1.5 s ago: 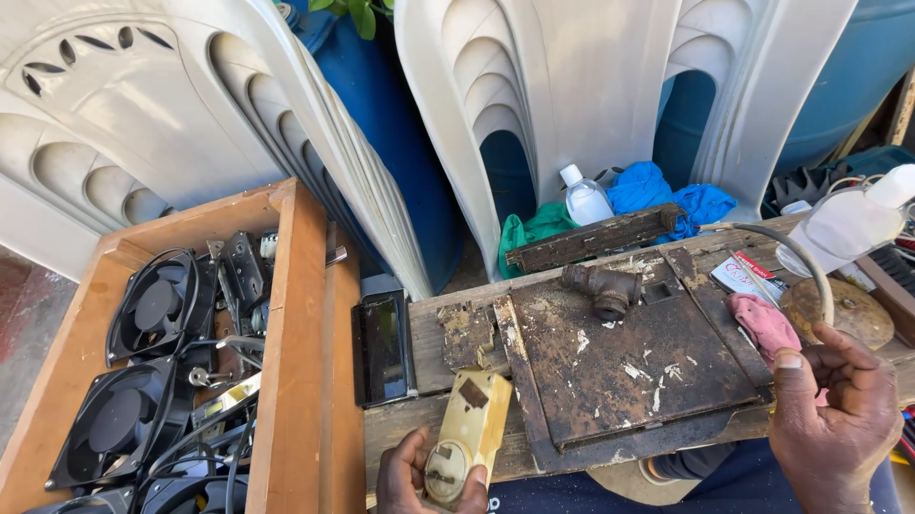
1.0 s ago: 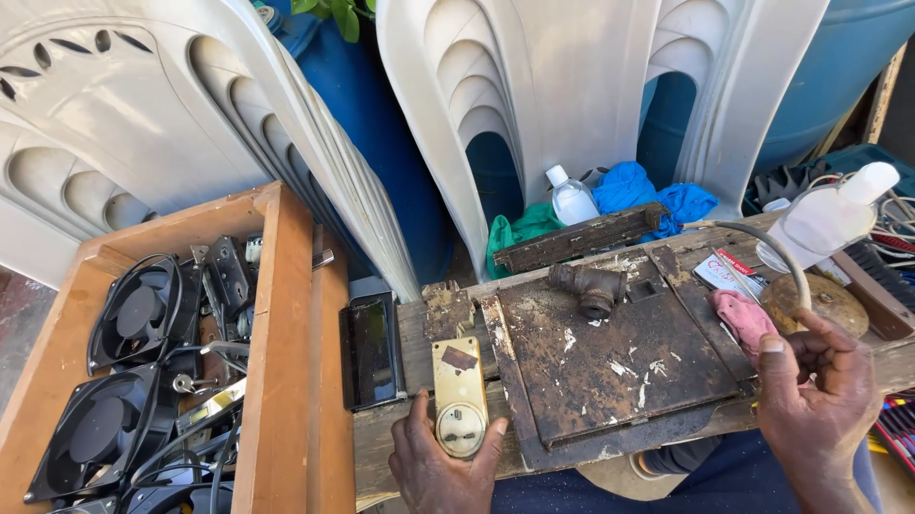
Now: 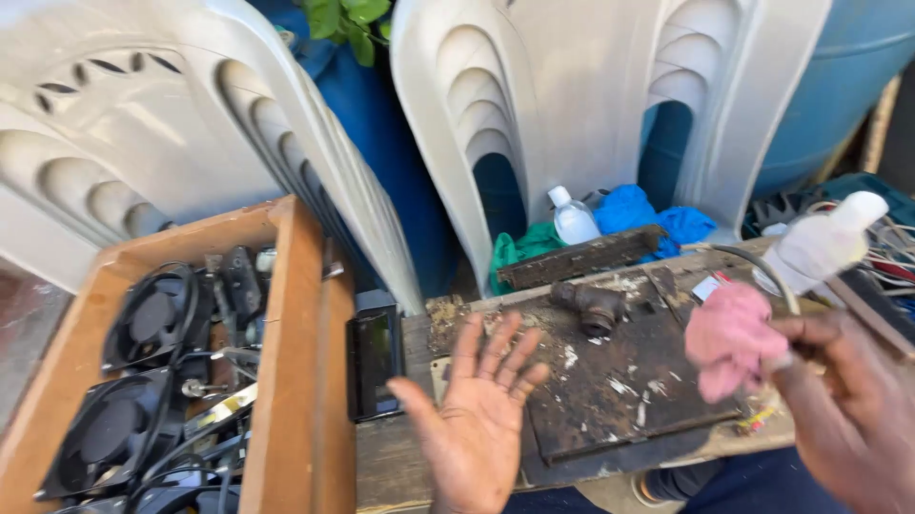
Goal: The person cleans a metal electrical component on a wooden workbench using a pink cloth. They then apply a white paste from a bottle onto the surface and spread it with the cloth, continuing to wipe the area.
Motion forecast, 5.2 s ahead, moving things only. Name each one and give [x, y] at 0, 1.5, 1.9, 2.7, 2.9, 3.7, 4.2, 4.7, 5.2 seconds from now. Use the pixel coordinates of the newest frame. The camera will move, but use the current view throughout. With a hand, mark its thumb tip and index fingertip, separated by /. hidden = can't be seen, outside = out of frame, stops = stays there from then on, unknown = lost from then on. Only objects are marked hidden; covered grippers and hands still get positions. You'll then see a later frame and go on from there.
pink cloth: [732, 340] [568, 401] [586, 405] [556, 451] [616, 363] [666, 383] [631, 432] [585, 488] [550, 486]
left hand: [388, 389]/[482, 313] [520, 387]/[586, 312] [521, 373]/[598, 298] [452, 380]/[543, 282] [449, 386]/[553, 281] [655, 434]/[652, 369] [656, 475]/[623, 379] [596, 480]/[603, 510] [520, 487]/[563, 506]
right hand: [771, 349]/[766, 338] [571, 368]/[557, 370] [585, 398]/[589, 404] [483, 377]/[528, 319] [613, 369]/[606, 358] [686, 366]/[666, 353] [640, 417]/[623, 368] outside/[611, 439] [644, 363]/[648, 329]

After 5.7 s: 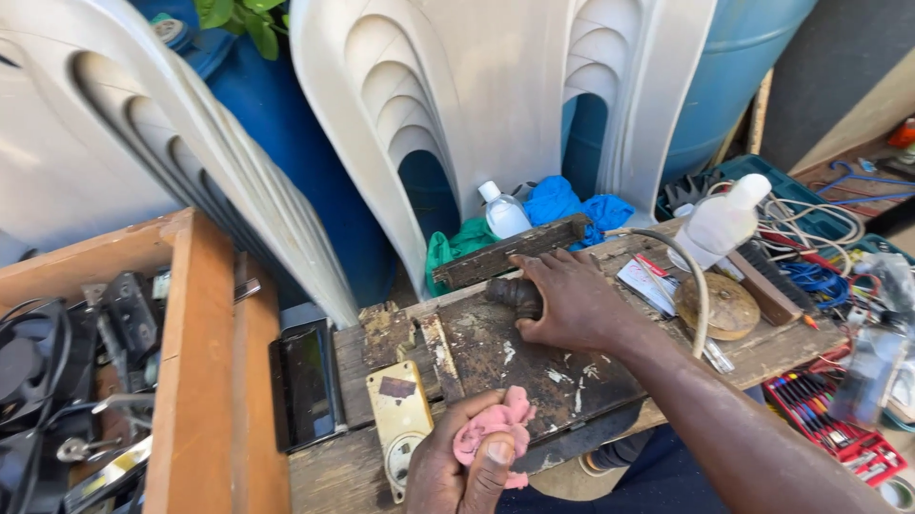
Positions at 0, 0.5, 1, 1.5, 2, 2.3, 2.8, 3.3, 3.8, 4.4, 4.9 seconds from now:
cream rectangular electrical timer socket: [402, 425] [402, 425] [402, 425] [402, 425] [402, 425] [402, 425] [383, 420] [390, 414] [380, 427] stops
pink cloth: [496, 430] [487, 426] [435, 421] [459, 422] [600, 424] [680, 370] [677, 365] [671, 361] [685, 312] [671, 320] [671, 320]
dark metal pipe fitting: [515, 296] [629, 257] [633, 272] [644, 275] stops
translucent bottle with white cap: [719, 224] [719, 224] [719, 224] [719, 224] [719, 224] [719, 224] [719, 224] [719, 224] [719, 224] [753, 202] [692, 378]
left hand: [508, 429]/[508, 390] [500, 427]/[491, 389] [439, 448]/[416, 367] [459, 416]/[470, 409] [530, 495]/[503, 424] [395, 436]/[389, 421] [414, 428]/[337, 375] [452, 416]/[430, 377] [480, 437]/[467, 395] [378, 440]/[364, 406] [326, 472]/[310, 445]
right hand: [519, 326]/[514, 253] [626, 283]/[647, 218] [652, 269]/[653, 242] [627, 400]/[615, 354] [625, 433]/[601, 388] [687, 372]/[663, 341] [707, 351]/[692, 323] [702, 351]/[655, 334] [694, 326]/[699, 293] [738, 221]/[760, 218] [695, 380]/[696, 334]

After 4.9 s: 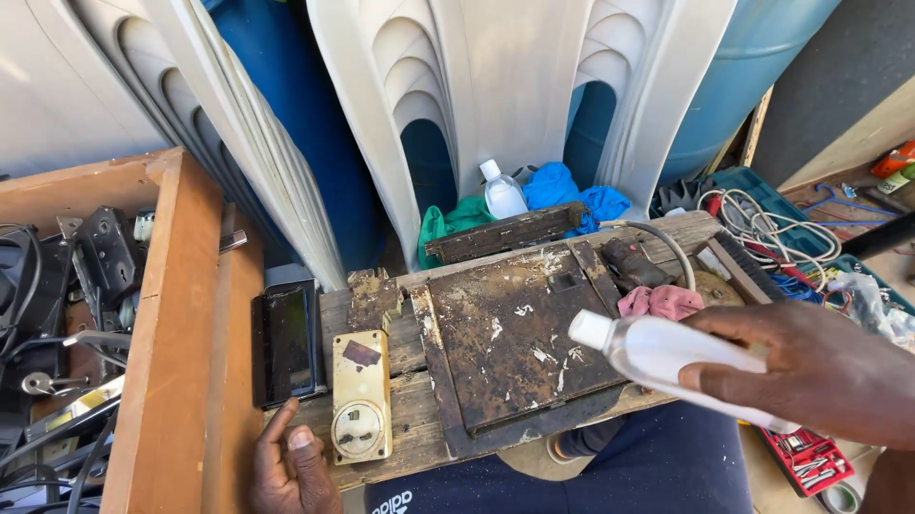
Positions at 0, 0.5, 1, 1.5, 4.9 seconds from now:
translucent bottle with white cap: [679, 364] [644, 378] [644, 382] [649, 381] [709, 216]
left hand: [304, 430]/[289, 403] [294, 409]/[301, 377] [279, 420]/[296, 382] [284, 414]/[299, 377] unknown
right hand: [682, 365]/[686, 323] [646, 392]/[643, 380] [646, 392]/[632, 362] [657, 389]/[657, 386] [644, 320]/[655, 290]

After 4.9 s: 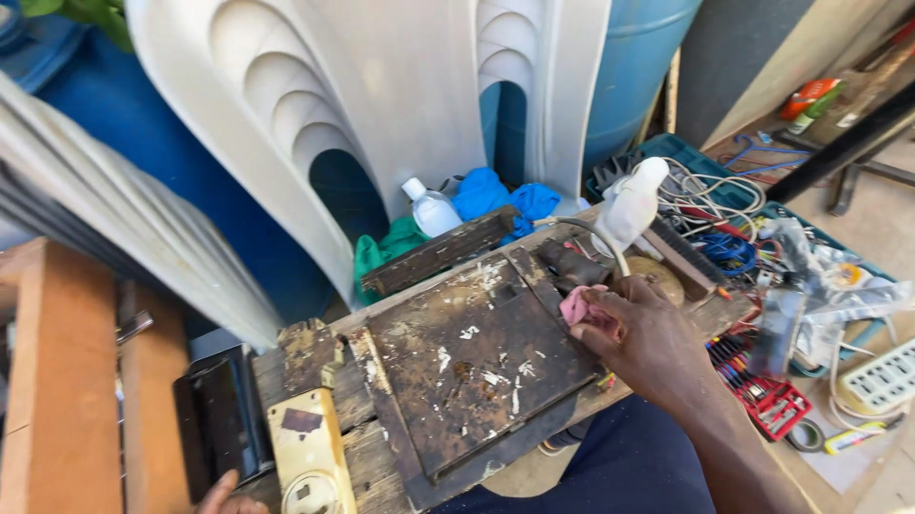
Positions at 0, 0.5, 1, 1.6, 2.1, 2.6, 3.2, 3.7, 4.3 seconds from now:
pink cloth: [586, 308] [528, 376] [453, 416] [448, 428] [411, 440] [397, 459] [373, 415] [365, 357] [358, 353]
right hand: [581, 328]/[587, 294] [536, 362]/[523, 353] [497, 414]/[450, 411] [450, 420]/[452, 421] [418, 453]/[407, 421] [389, 456]/[408, 454] [399, 415]/[368, 405] [351, 348]/[368, 351] [337, 345]/[334, 330]

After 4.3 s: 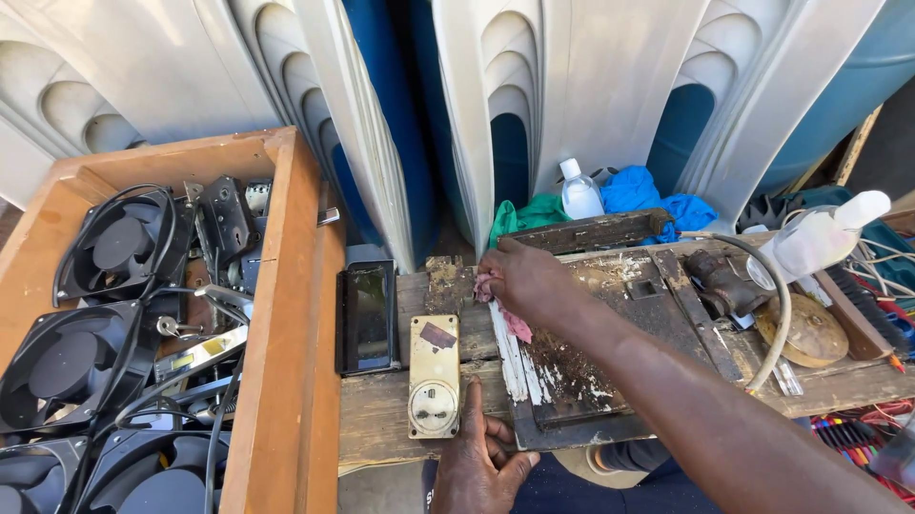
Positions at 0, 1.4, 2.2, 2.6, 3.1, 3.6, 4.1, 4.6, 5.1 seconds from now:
pink cloth: [499, 300] [605, 359] [538, 384] [517, 321] [623, 311] [630, 263] [581, 259] [511, 292] [528, 397]
left hand: [532, 455]/[468, 379] [537, 453]/[465, 369] [535, 453]/[469, 376] [534, 452]/[467, 376] [535, 451]/[468, 374] [533, 457]/[498, 398] stops
right hand: [487, 286]/[482, 274] [627, 365]/[621, 357] [569, 380]/[556, 372] [551, 321]/[531, 316] [639, 318]/[621, 330] [653, 268]/[651, 261] [588, 270]/[586, 249] [539, 291]/[509, 280] [557, 398]/[543, 395]

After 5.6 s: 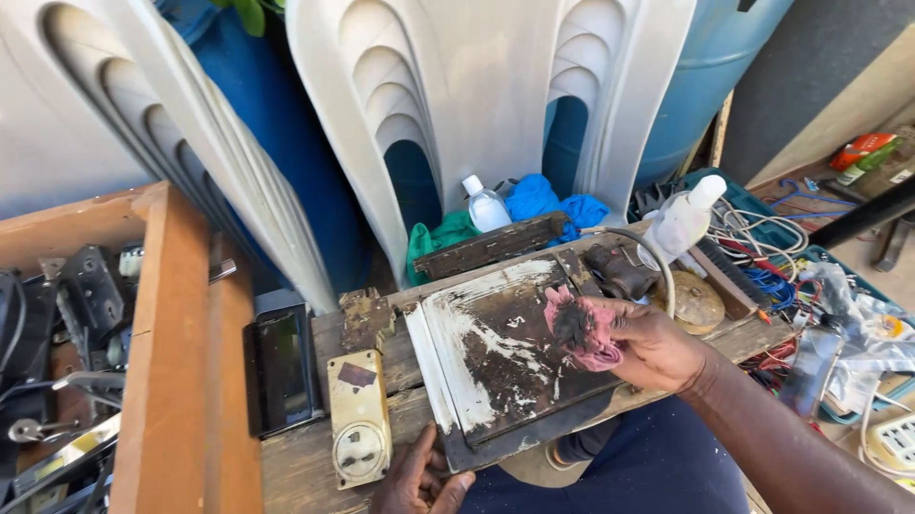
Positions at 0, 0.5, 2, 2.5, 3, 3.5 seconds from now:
pink cloth: [582, 328] [587, 292] [570, 304] [565, 334] [578, 334] [578, 334]
translucent bottle with white cap: [681, 223] [681, 223] [681, 223] [681, 223] [681, 210] [673, 349]
right hand: [596, 325]/[554, 304] [593, 289]/[580, 290] [584, 287]/[561, 289] [569, 337]/[561, 327] [670, 230]/[694, 220] [681, 367]/[666, 331]

